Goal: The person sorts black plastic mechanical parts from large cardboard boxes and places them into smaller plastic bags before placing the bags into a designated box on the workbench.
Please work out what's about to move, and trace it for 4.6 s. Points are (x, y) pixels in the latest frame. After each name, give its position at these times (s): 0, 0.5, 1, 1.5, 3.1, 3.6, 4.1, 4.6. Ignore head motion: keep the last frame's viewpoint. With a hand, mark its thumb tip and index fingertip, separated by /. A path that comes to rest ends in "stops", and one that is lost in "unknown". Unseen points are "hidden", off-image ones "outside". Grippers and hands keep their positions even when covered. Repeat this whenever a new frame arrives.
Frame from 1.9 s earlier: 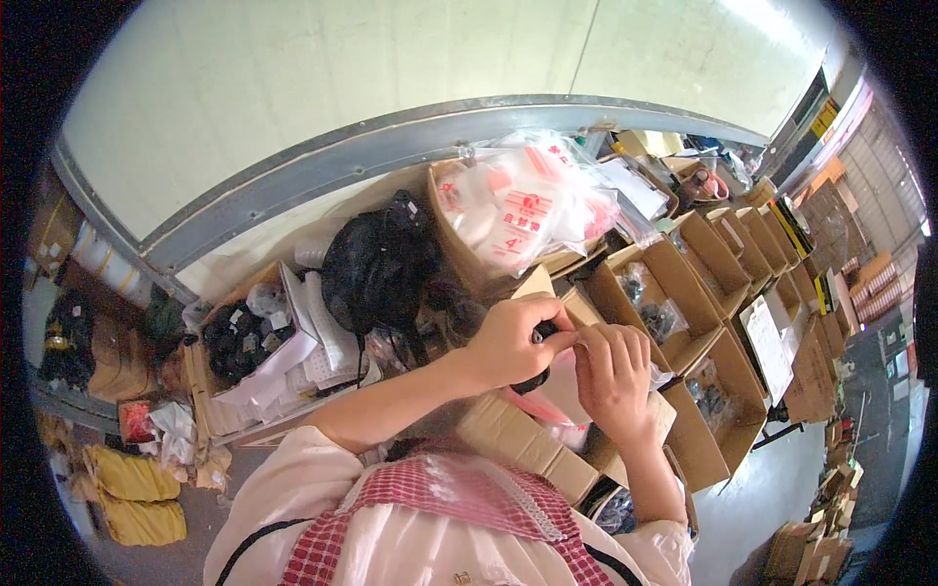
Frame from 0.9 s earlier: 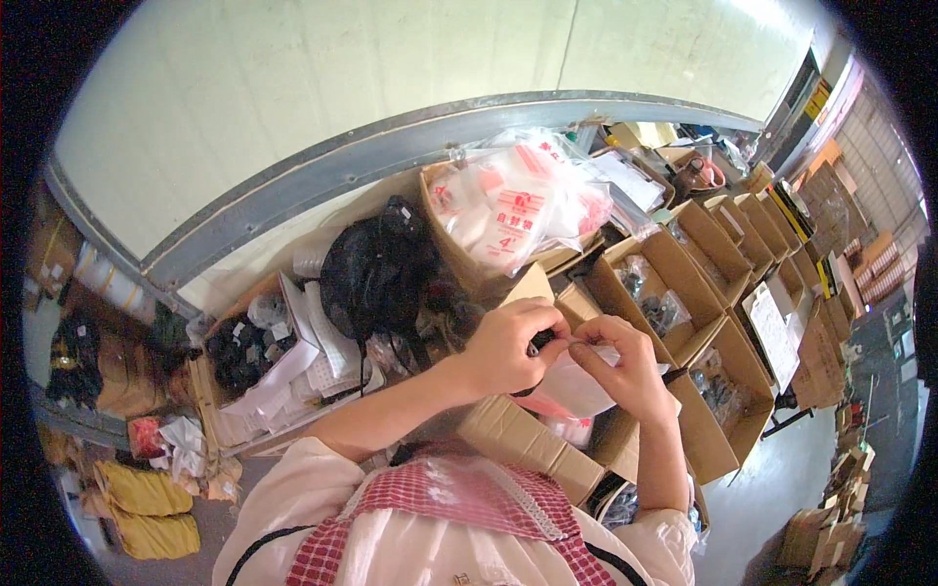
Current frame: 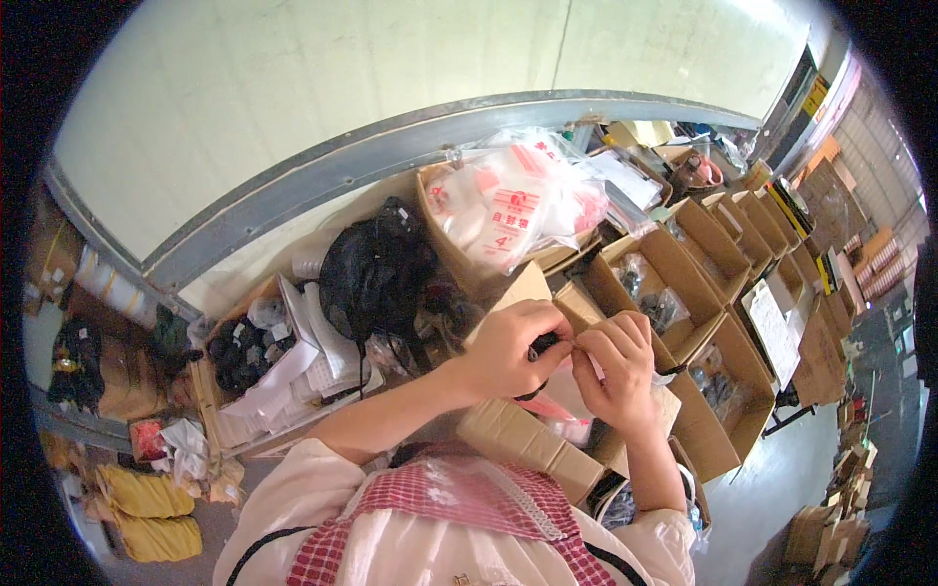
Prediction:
large clear zip bag: (567, 382) (565, 370) (575, 364) (558, 357) hidden hidden hidden hidden
stack of small red-striped zip bags: (560, 418) (560, 418) (560, 418) (560, 418) (611, 406) (506, 582) outside outside
round black plastic part: (542, 344) (533, 326) (511, 311) hidden (411, 465) outside outside outside
round black plastic part: (526, 391) (520, 369) (509, 353) (460, 352) (400, 480) outside outside outside
left hand: (565, 345)/(563, 336) (554, 327)/(551, 320) (529, 311)/(527, 307) (478, 308)/(481, 312) (428, 447)/(443, 453) outside/(523, 580) outside outside
right hand: (579, 356)/(583, 344) (603, 361)/(608, 352) (652, 371)/(654, 365) (620, 359)/(622, 356) (615, 426)/(627, 404) outside/(519, 570) outside outside

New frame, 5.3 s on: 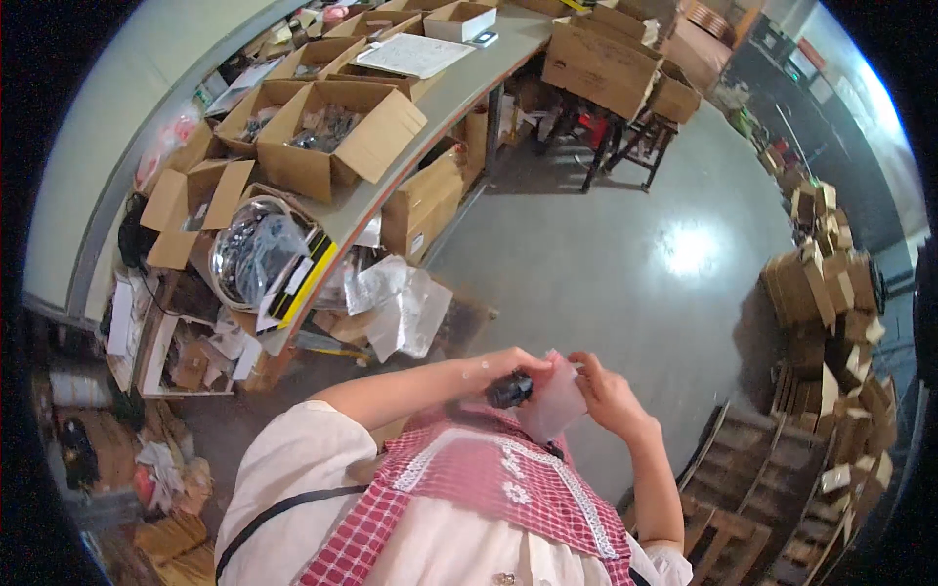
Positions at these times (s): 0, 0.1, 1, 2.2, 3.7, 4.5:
stack of small red-striped zip bags: (553, 398) (574, 362) (527, 148) (386, 52) (399, 46) (399, 46)
round black plastic part: (517, 385) (541, 356) hidden (376, 68) (447, 195) (415, 39)
round black plastic part: (500, 394) (525, 363) (535, 186) (393, 65) (464, 193) (423, 39)
left hand: (550, 362)/(547, 384) (571, 331)/(570, 354) (520, 153)/(509, 143) (364, 53)/(359, 60) (426, 187)/(423, 193) (405, 17)/(404, 26)
right hand: (579, 379)/(575, 361) (596, 348)/(591, 325) (537, 144)/(523, 132) (380, 49)/(371, 57) (387, 42)/(381, 43) (404, 1)/(400, 3)

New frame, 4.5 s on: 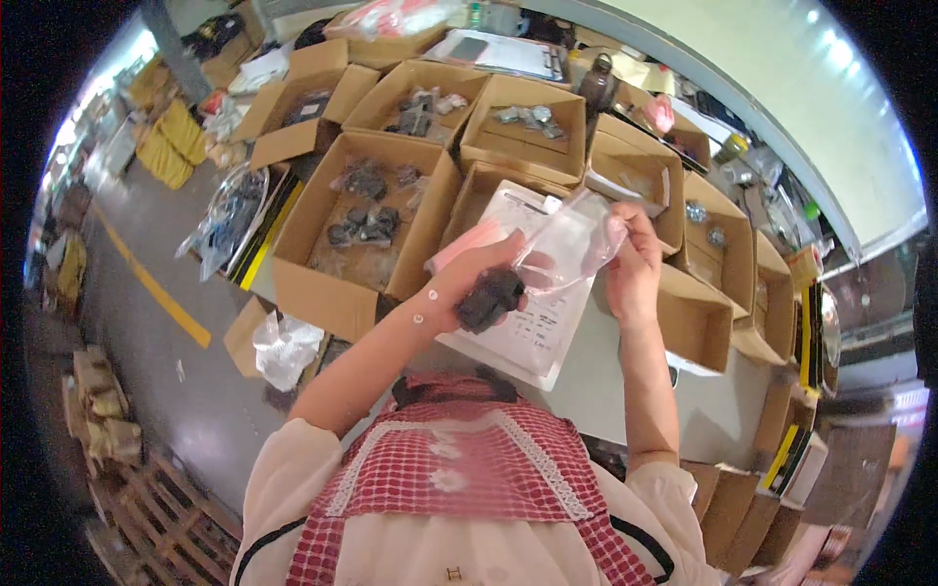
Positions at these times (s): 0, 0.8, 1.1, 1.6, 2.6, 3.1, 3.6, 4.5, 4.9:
small clear zip bag: (572, 242) (568, 225) (571, 225) (561, 256) (559, 240) (552, 216) (542, 203) (523, 252) (526, 232)
round black plastic part: (503, 287) (552, 282) stops
round black plastic part: (478, 311) (527, 297) stops
left hand: (526, 251)/(538, 253) (542, 254)/(563, 242) (570, 207)/(592, 155) (559, 223)/(573, 201) (548, 283)/(533, 275) (538, 221)/(528, 229) (555, 206)/(558, 215) (523, 227)/(533, 240) (506, 209)/(508, 221)
right hand: (615, 222)/(610, 215) (584, 249)/(583, 241) (586, 244)/(586, 225) (577, 282)/(576, 283) (570, 281)/(571, 254) (584, 266)/(582, 246) (514, 266)/(519, 247) (564, 283)/(569, 270) (593, 256)/(603, 237)

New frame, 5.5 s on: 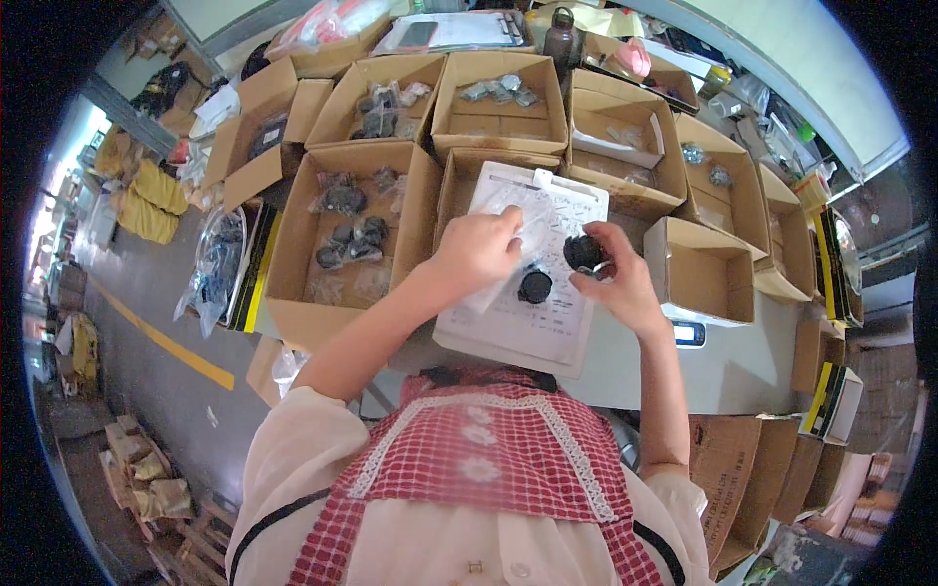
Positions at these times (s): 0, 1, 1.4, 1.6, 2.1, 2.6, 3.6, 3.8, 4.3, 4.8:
small clear zip bag: (519, 227) (562, 252) (567, 254) (531, 258) (540, 235) (518, 233) (522, 266) (530, 254) (531, 274) (536, 268)
round black plastic part: (583, 252) (571, 254) (571, 256) (555, 246) (528, 247) (507, 237) (516, 286) (526, 273) (519, 297) (525, 290)
round black plastic part: (533, 286) (533, 286) (533, 286) (533, 286) (533, 286) (539, 287) (527, 263) (528, 250) (535, 269) (547, 269)
left hand: (516, 242)/(512, 228) (550, 247)/(551, 244) (555, 244)/(559, 238) (539, 224)/(548, 225) (511, 216)/(510, 212) (504, 195)/(503, 191) (523, 230)/(523, 228) (521, 238)/(528, 212) (524, 251)/(524, 240) (526, 246)/(520, 242)
right hand: (576, 280)/(590, 233) (565, 271)/(571, 245) (581, 245)/(592, 236) (569, 274)/(584, 234) (595, 252)/(587, 232) (533, 303)/(545, 260) (567, 263)/(557, 248) (564, 247)/(565, 237) (567, 258)/(574, 250) (564, 257)/(569, 243)

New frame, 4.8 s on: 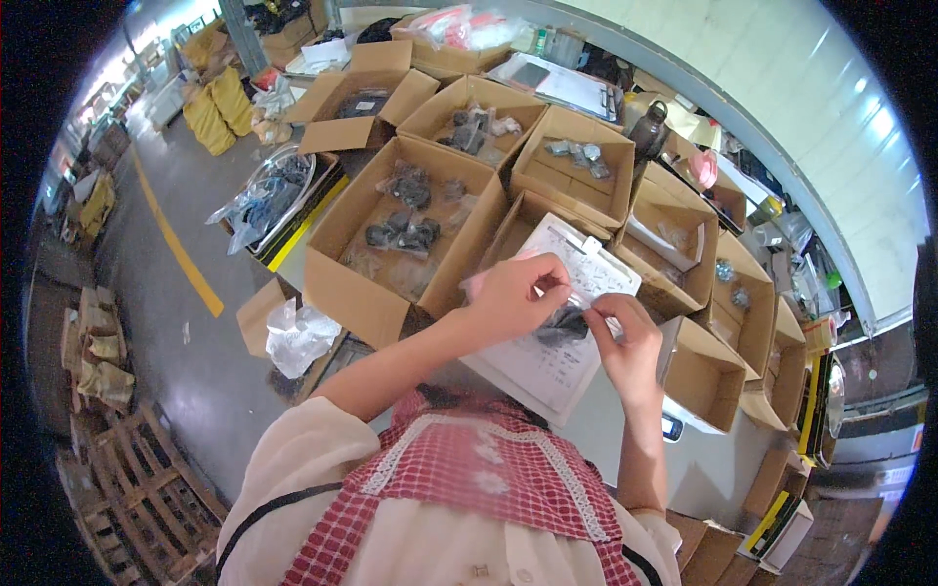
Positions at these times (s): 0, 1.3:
stack of small red-striped zip bags: (478, 287) (522, 293)
small clear zip bag: (563, 318) (395, 186)
left hand: (563, 296)/(559, 290) (514, 298)/(508, 260)
right hand: (592, 316)/(601, 306) (567, 273)/(563, 268)

